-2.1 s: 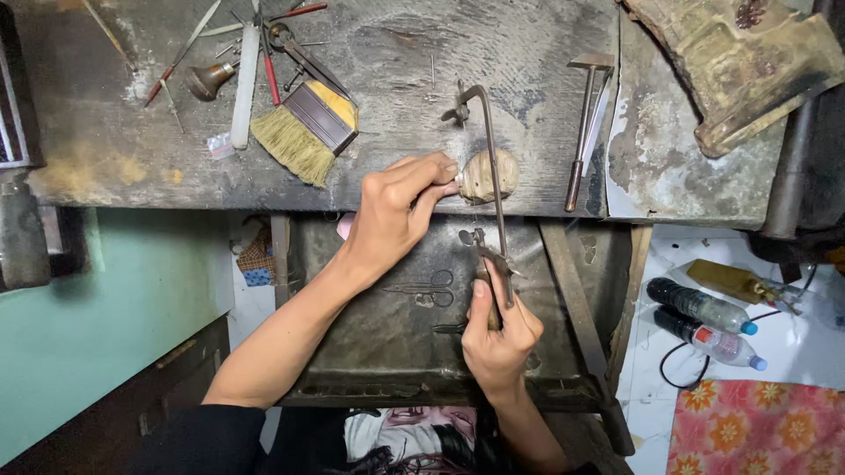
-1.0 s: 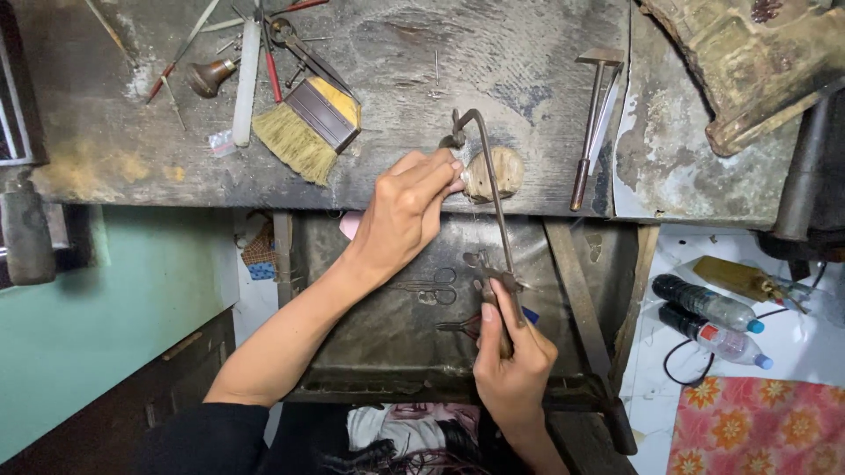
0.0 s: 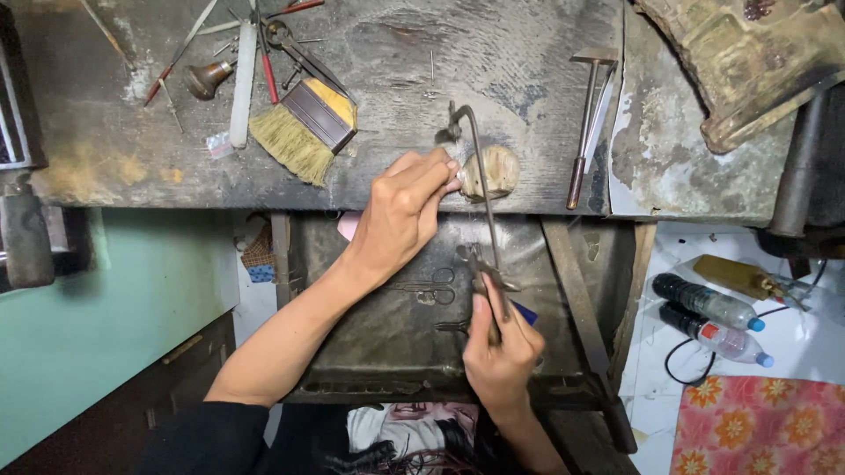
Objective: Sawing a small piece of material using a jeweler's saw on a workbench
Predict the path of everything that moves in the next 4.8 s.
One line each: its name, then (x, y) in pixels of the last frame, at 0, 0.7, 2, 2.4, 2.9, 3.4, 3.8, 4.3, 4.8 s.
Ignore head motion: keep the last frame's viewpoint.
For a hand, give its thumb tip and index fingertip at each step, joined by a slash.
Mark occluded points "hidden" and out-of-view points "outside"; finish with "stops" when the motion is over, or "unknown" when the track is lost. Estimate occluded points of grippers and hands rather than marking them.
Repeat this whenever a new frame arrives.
jeweler's saw: (491, 224) (490, 203) (491, 186) (490, 208) (491, 195) (487, 184) (491, 187) (498, 216) (495, 212)
right hand: (477, 300)/(486, 277) (479, 283)/(486, 257) (474, 272)/(483, 243) (472, 289)/(481, 262) (479, 275)/(485, 249) (483, 264)/(482, 234) (479, 272)/(485, 244) (485, 297)/(493, 271) (486, 296)/(493, 267)

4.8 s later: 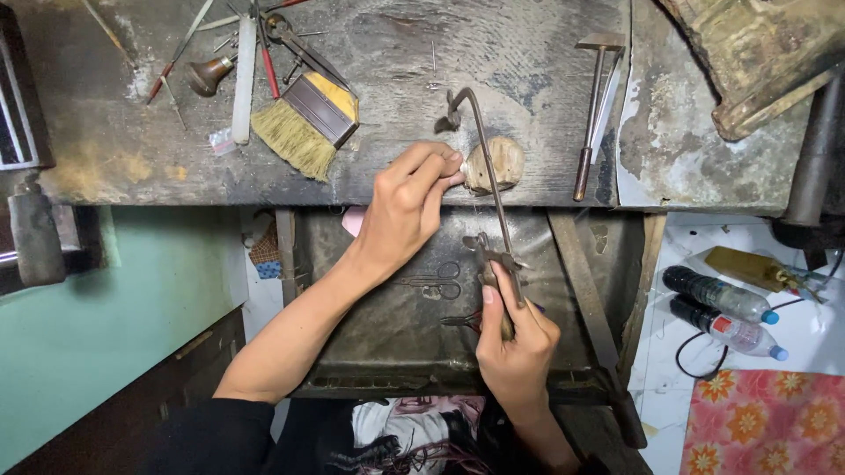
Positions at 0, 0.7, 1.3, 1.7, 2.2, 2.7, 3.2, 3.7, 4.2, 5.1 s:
left hand: (449, 169)/(452, 172) (448, 170)/(445, 182) (454, 174)/(457, 171) (455, 171)/(451, 178) (456, 170)/(451, 179) (460, 172)/(456, 176) (453, 171)/(455, 179) (455, 172)/(452, 180) (457, 172)/(451, 183) (467, 175)/(457, 183)
right hand: (490, 293)/(497, 264) (492, 293)/(498, 263) (491, 300)/(499, 273) (482, 280)/(490, 251) (484, 292)/(492, 265) (486, 300)/(493, 276) (482, 298)/(494, 270) (475, 286)/(483, 257) (473, 290)/(481, 263) (467, 295)/(475, 269)

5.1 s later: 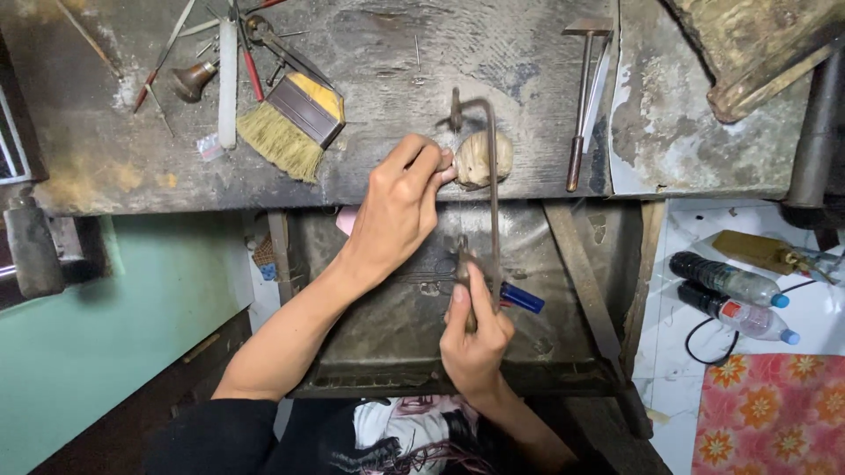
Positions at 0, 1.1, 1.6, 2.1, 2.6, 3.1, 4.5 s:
jeweler's saw: (494, 214) (491, 232) (576, 231) (578, 235) (583, 236) (594, 235) (515, 241)
small silver ring: (454, 162) (454, 162) (448, 160) (445, 166) (430, 168) (415, 171) (415, 171)
white wax stick: (228, 83) (228, 83) (228, 83) (228, 83) (228, 83) (228, 83) (348, 200)
left hand: (453, 169)/(444, 177) (452, 168)/(446, 173) (447, 166)/(442, 159) (442, 172)/(434, 143) (419, 196)/(436, 162) (446, 263)/(454, 247) (330, 215)/(342, 219)
right hand: (461, 290)/(469, 263) (457, 297)/(468, 274) (484, 303)/(501, 279) (484, 306)/(505, 281) (486, 308)/(506, 283) (483, 307)/(507, 283) (449, 312)/(470, 297)

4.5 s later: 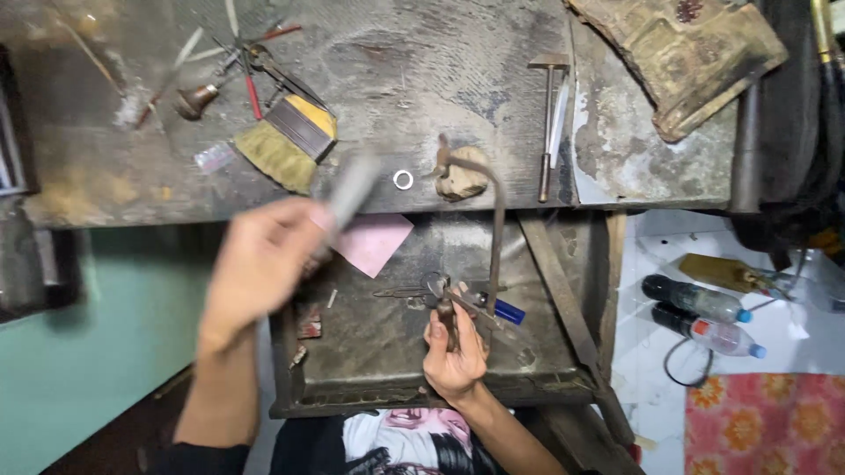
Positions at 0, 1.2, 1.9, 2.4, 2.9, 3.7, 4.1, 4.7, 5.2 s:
jeweler's saw: (496, 251) (480, 254) (550, 222) (494, 188) (461, 185) (453, 196) (460, 192) (462, 183) (466, 214)
small silver ring: (403, 179) (403, 179) (446, 182) (442, 179) (436, 173) stops
white wax stick: (343, 205) (220, 120) stops
left hand: (325, 221)/(336, 227) (251, 145)/(247, 135) (455, 185)/(442, 186) (442, 181)/(441, 172) (435, 176)/(430, 179) (433, 170)/(424, 187) (427, 170)/(421, 179) (428, 171)/(427, 175) (431, 170)/(421, 190)
right hand: (436, 320)/(456, 305) (436, 320)/(449, 303) (476, 314)/(533, 277) (463, 272)/(473, 246) (457, 254)/(457, 241) (456, 266)/(455, 262) (453, 270)/(458, 247) (457, 260)/(460, 234) (463, 279)/(458, 258)

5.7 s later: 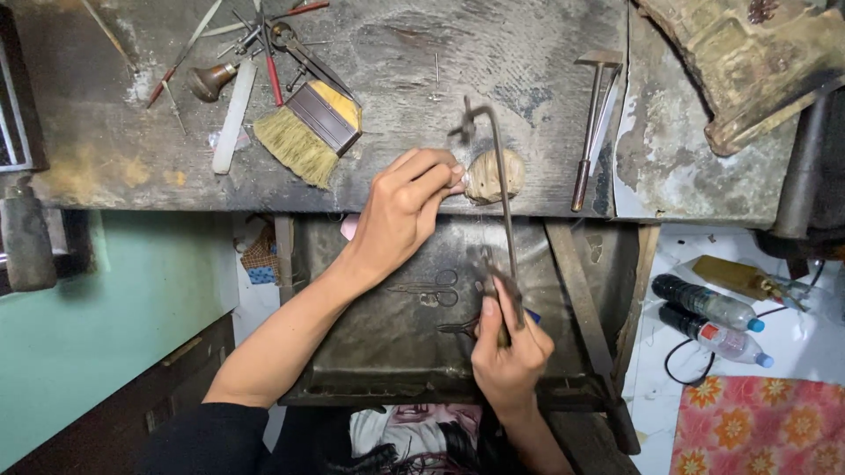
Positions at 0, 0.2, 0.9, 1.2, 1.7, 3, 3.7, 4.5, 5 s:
jeweler's saw: (507, 222) (500, 198) (488, 188) (490, 182) (499, 227) (495, 212) (500, 224) stops
left hand: (460, 177)/(451, 193) (460, 181)/(455, 186) (456, 177)/(452, 191) (456, 178)/(456, 178) (455, 180)/(457, 174) (460, 180)/(458, 177) (458, 181)/(459, 174) (458, 177)/(449, 186) (462, 177)/(450, 191)
right hand: (492, 301)/(494, 277) (486, 275)/(487, 249) (481, 263)/(481, 239) (477, 263)/(484, 238) (488, 309)/(494, 281) (485, 294)/(493, 266) (491, 308)/(498, 277) (484, 296)/(492, 270) (486, 307)/(494, 279)

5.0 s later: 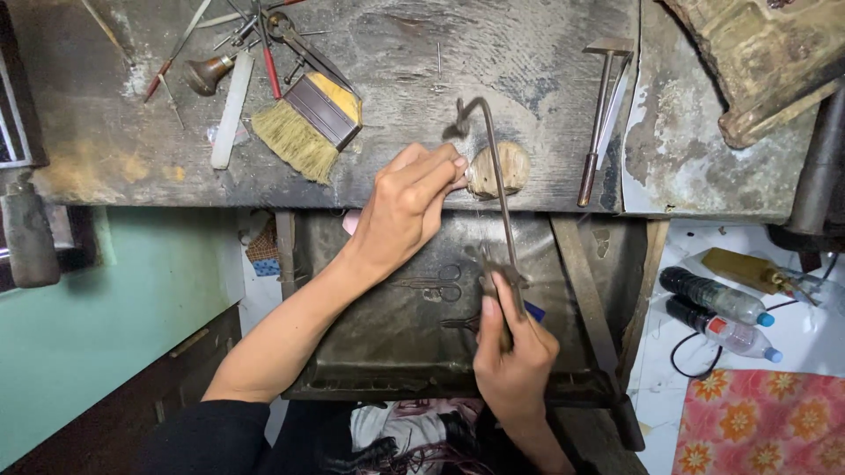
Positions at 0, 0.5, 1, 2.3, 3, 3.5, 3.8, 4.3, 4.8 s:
jeweler's saw: (504, 219) (499, 189) (508, 227) (512, 198) (512, 194) (505, 228) (504, 221) (508, 221) (511, 222)
right hand: (489, 304)/(497, 276) (479, 276)/(488, 246) (480, 308)/(488, 281) (471, 282)/(482, 251) (467, 275)/(481, 248) (459, 307)/(471, 279) (458, 297)/(471, 270) (465, 302)/(477, 273) (469, 300)/(478, 272)

